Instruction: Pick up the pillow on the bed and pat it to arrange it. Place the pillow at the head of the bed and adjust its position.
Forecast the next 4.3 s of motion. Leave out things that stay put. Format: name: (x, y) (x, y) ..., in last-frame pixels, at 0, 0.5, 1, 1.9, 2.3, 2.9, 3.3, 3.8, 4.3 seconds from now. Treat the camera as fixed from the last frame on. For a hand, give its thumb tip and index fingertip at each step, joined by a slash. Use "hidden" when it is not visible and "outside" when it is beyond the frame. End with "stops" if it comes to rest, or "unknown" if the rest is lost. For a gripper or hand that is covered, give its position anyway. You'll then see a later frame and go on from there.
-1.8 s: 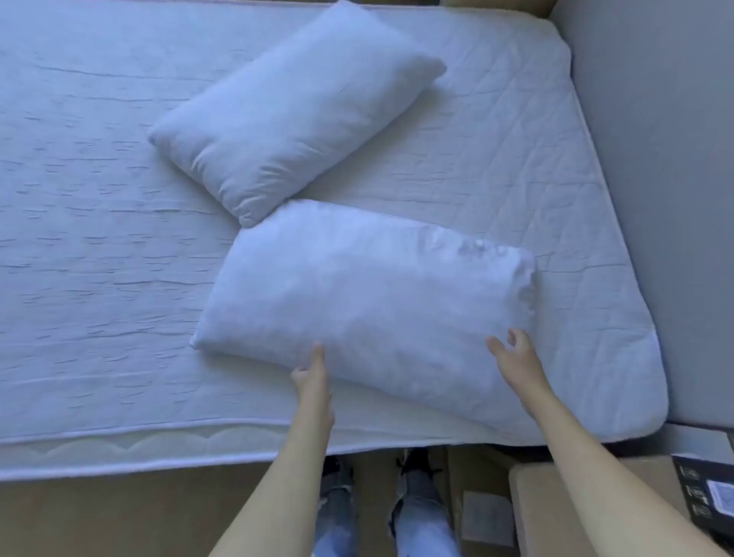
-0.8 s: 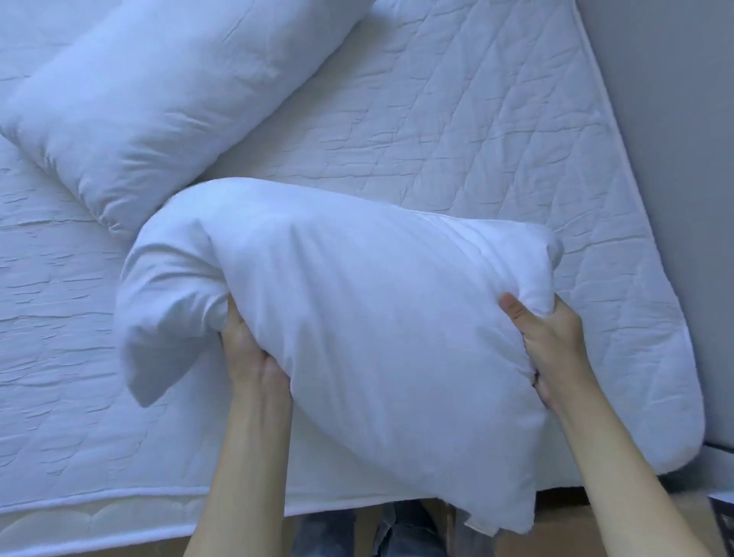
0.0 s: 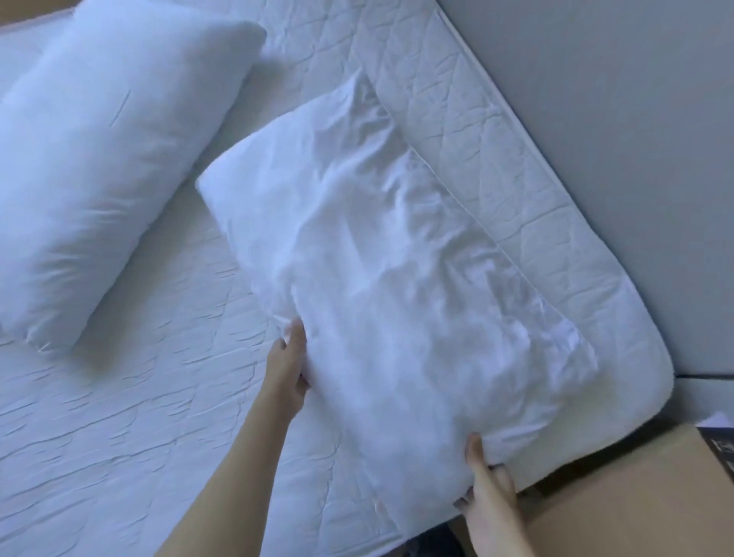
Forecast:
white pillow in loose pillowcase: (396, 299) (396, 307) (387, 300) (656, 312) outside outside outside outside outside
left hand: (305, 318)/(313, 333) (319, 354)/(317, 365) (262, 236)/(278, 251) (593, 105)/(590, 111) outside outside outside outside outside
right hand: (467, 434)/(464, 435) (466, 491)/(467, 515) (357, 429)/(330, 422) outside outside outside outside outside outside

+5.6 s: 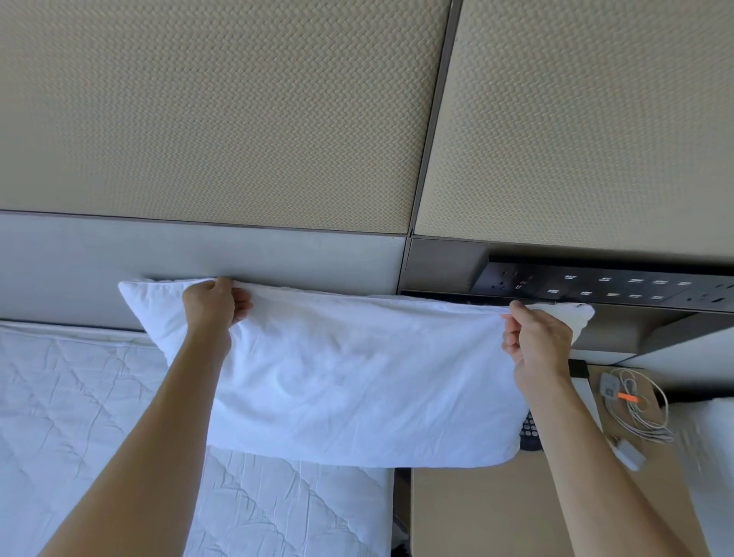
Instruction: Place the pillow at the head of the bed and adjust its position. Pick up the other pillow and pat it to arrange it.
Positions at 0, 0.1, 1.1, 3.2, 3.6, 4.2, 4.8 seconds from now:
white pillow in loose pillowcase: (361, 377) (365, 377) (321, 323) stops

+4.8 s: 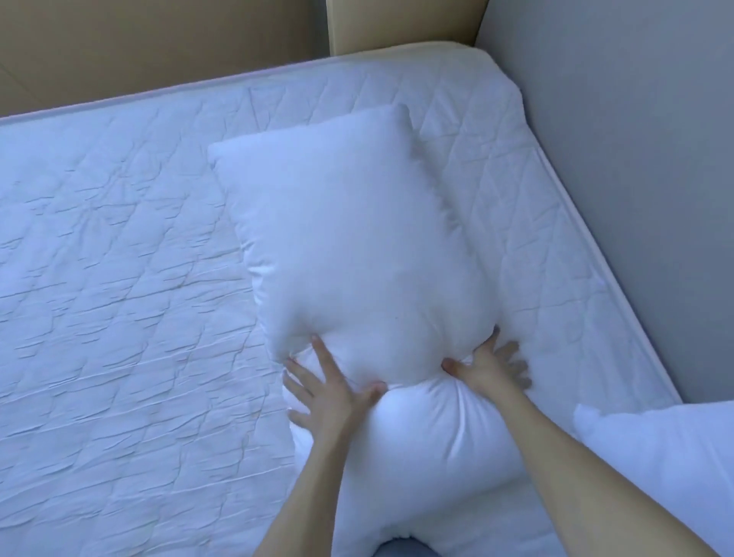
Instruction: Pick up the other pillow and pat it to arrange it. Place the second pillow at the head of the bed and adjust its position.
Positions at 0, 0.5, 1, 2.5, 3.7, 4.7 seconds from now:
plump white pillow: (373, 304) (369, 286) (378, 308) outside (671, 171) (722, 127)
left hand: (386, 383)/(310, 338) (381, 360)/(305, 323) (360, 430)/(302, 411) outside (538, 224)/(511, 236) (563, 335)/(564, 324)
right hand: (437, 359)/(500, 325) (431, 342)/(498, 315) (478, 376)/(505, 358) outside (710, 105)/(696, 108) outside

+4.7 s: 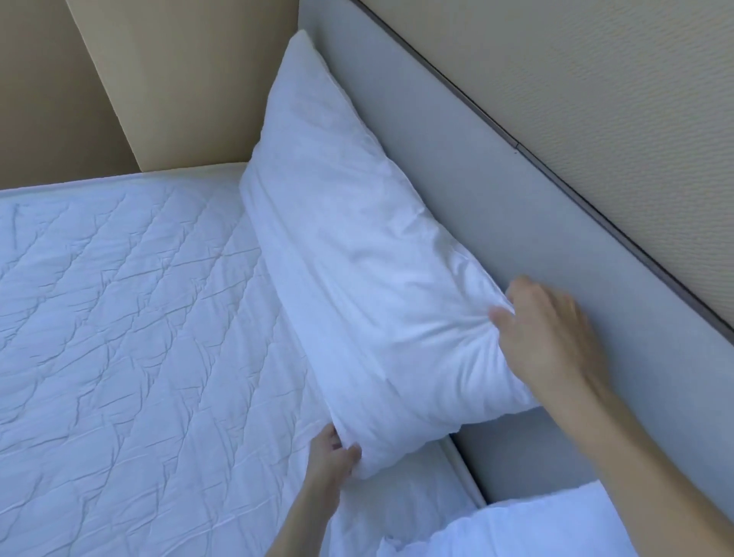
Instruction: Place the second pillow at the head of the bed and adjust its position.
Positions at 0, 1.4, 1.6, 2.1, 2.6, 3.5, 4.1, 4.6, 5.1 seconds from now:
white pillow in loose pillowcase: (539, 528) outside outside outside outside outside hidden hidden hidden
plump white pillow: (361, 276) (385, 298) stops
left hand: (359, 453)/(361, 440) outside/(399, 556) outside (362, 520)/(366, 521) (447, 514)/(452, 493) outside outside outside outside
right hand: (501, 308)/(519, 320) (605, 523)/(646, 554) (666, 499)/(705, 537) (656, 448)/(701, 485) outside outside outside unknown

